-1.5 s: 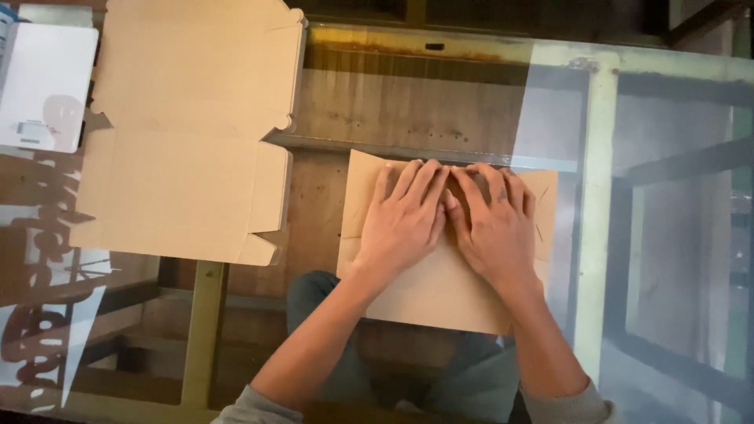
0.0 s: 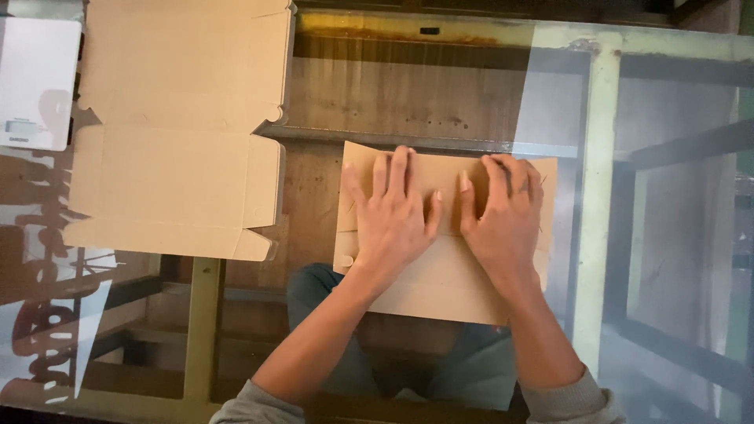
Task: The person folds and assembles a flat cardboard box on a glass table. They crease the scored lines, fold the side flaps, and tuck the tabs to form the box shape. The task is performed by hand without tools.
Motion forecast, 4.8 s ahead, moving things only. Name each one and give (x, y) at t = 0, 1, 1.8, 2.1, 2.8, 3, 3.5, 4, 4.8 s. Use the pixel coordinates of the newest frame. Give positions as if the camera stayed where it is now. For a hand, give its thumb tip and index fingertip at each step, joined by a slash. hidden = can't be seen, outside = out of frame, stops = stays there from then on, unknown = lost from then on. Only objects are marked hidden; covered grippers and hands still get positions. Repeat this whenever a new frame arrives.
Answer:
brown cardboard box blank: (445, 236) (444, 237) (445, 236) (445, 237) (443, 237) (442, 238) (450, 256) (448, 317) (437, 346)
left hand: (435, 197)/(413, 158) (439, 201)/(421, 158) (436, 197)/(410, 154) (439, 202)/(445, 167) (436, 198)/(404, 147) (438, 199)/(407, 148) (453, 224)/(404, 165) (404, 348)/(379, 286) outside/(357, 352)
right hand: (466, 180)/(483, 161) (462, 182)/(476, 165) (471, 175)/(489, 163) (450, 191)/(451, 167) (458, 178)/(484, 154) (459, 184)/(470, 169) (407, 340)/(422, 304) (441, 400)/(456, 364) (462, 409)/(456, 377)

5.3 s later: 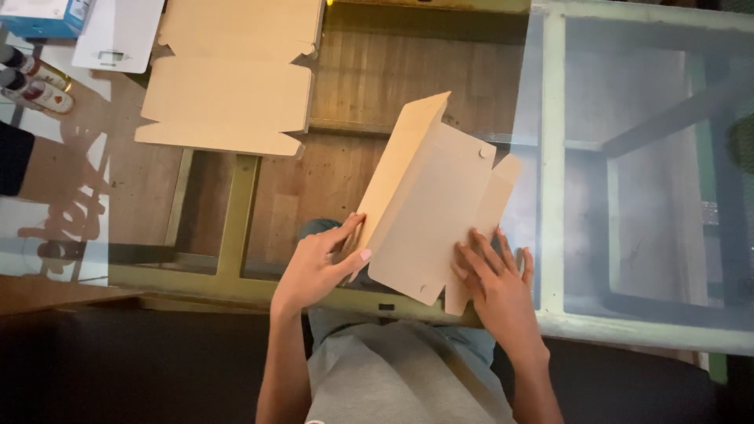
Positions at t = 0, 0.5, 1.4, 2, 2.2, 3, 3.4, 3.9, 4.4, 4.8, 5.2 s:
brown cardboard box blank: (429, 204) (427, 209) (434, 211) (423, 208) (421, 210) (362, 198) (362, 192) (364, 185) stops
left hand: (366, 250)/(363, 216) (342, 240)/(364, 220) (345, 237)/(336, 221) (321, 230)/(301, 214) (309, 232)/(306, 226) (261, 223)/(236, 204) (410, 272)/(416, 246) (433, 270)/(428, 249) (454, 247)/(447, 210) stops
right hand: (467, 275)/(460, 245) (507, 271)/(496, 243) (492, 281)/(512, 242) (510, 268)/(533, 240) (512, 266)/(530, 238) (447, 303)/(456, 252) (457, 298)/(464, 265) (468, 256)/(473, 246) (467, 258)/(472, 254) (456, 275)/(465, 264) (455, 274)/(465, 262)

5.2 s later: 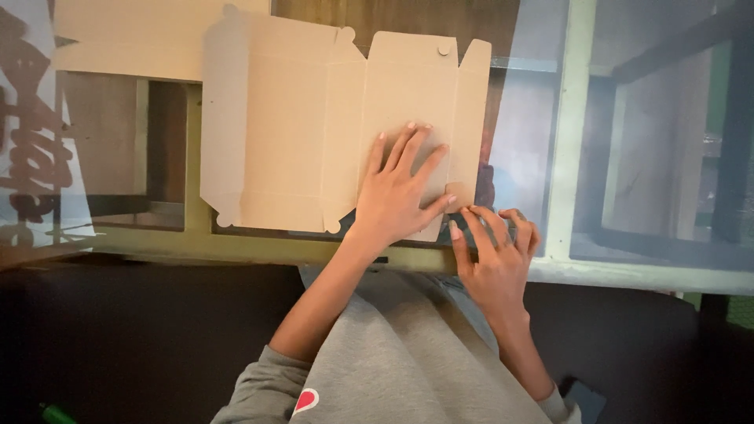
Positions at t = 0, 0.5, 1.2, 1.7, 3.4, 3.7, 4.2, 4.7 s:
left hand: (452, 197)/(444, 151) (452, 197)/(444, 151) (452, 198)/(446, 152) (449, 196)/(446, 150) (454, 185)/(446, 148) (453, 185)/(446, 147) (448, 202)/(462, 187) (457, 204)/(465, 188)
right hand: (452, 228)/(463, 214) (451, 229)/(459, 215) (461, 224)/(464, 216) (456, 205)/(501, 173) (457, 201)/(502, 161) (477, 192)/(501, 163) unknown

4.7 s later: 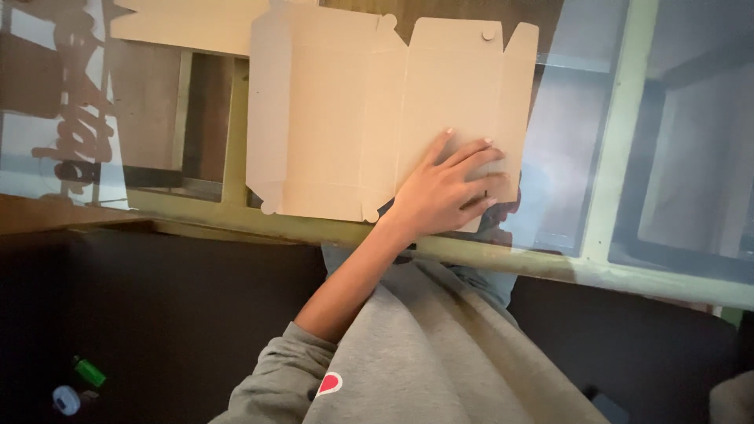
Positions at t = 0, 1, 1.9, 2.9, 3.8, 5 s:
brown cardboard box blank: (390, 118) (388, 118) (380, 119) (379, 128) stops
left hand: (491, 200)/(501, 184) (479, 196)/(495, 183) stops
right hand: (670, 140)/(650, 135) (681, 273)/(641, 238) (507, 207)/(509, 199) (487, 228)/(495, 213) (488, 230)/(494, 213) (493, 224)/(498, 209)

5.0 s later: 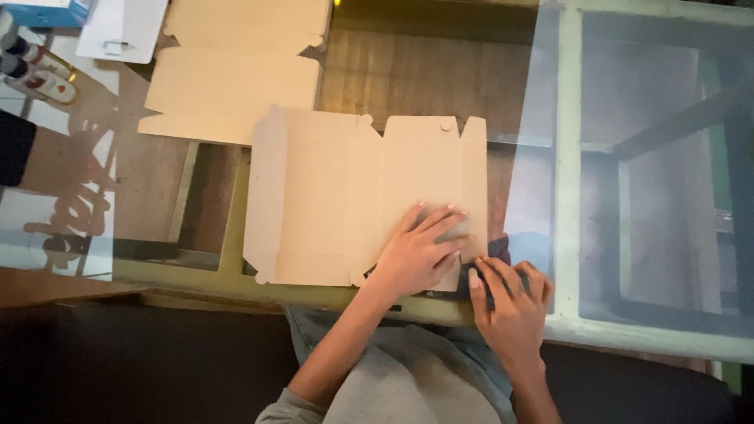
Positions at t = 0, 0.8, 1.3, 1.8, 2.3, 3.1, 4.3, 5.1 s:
brown cardboard box blank: (366, 198) (366, 200) (365, 199) (366, 199) (366, 199) (365, 201) (415, 158) (458, 110)
left hand: (454, 252)/(468, 241) (456, 252)/(468, 239) (456, 252)/(467, 241) (454, 251)/(468, 240) (455, 251)/(468, 240) (457, 300)/(434, 239) (432, 201)/(429, 164) (450, 149)/(443, 121)
right hand: (473, 278)/(477, 264) (461, 286)/(464, 266) (462, 288)/(469, 266) (472, 281)/(477, 263) (476, 276)/(478, 263) (514, 275)/(515, 258) (522, 228)/(518, 212) (503, 207)/(507, 198)

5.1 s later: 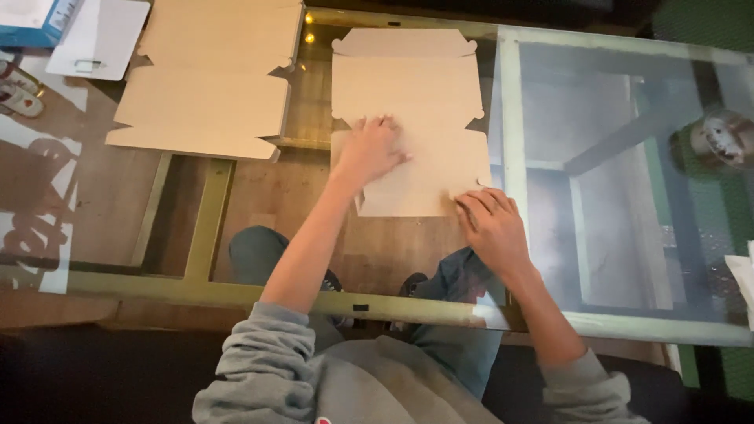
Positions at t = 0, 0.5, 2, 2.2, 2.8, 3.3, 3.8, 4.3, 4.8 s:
brown cardboard box blank: (410, 122) (389, 102) (403, 99) (402, 99) (406, 101) (405, 102) (411, 90) stops
left hand: (406, 158)/(399, 134) (381, 147)/(378, 136) (424, 174)/(400, 125) (423, 174)/(400, 125) (425, 178)/(403, 127) (425, 176)/(403, 126) (425, 172)/(407, 120) stops
right hand: (455, 209)/(457, 200) (429, 192)/(431, 183) (438, 198)/(440, 193) (443, 186)/(449, 181) (437, 199)/(441, 196) (442, 188)/(447, 185) (439, 184)/(444, 179) (442, 186)/(446, 182) (438, 192)/(438, 189)

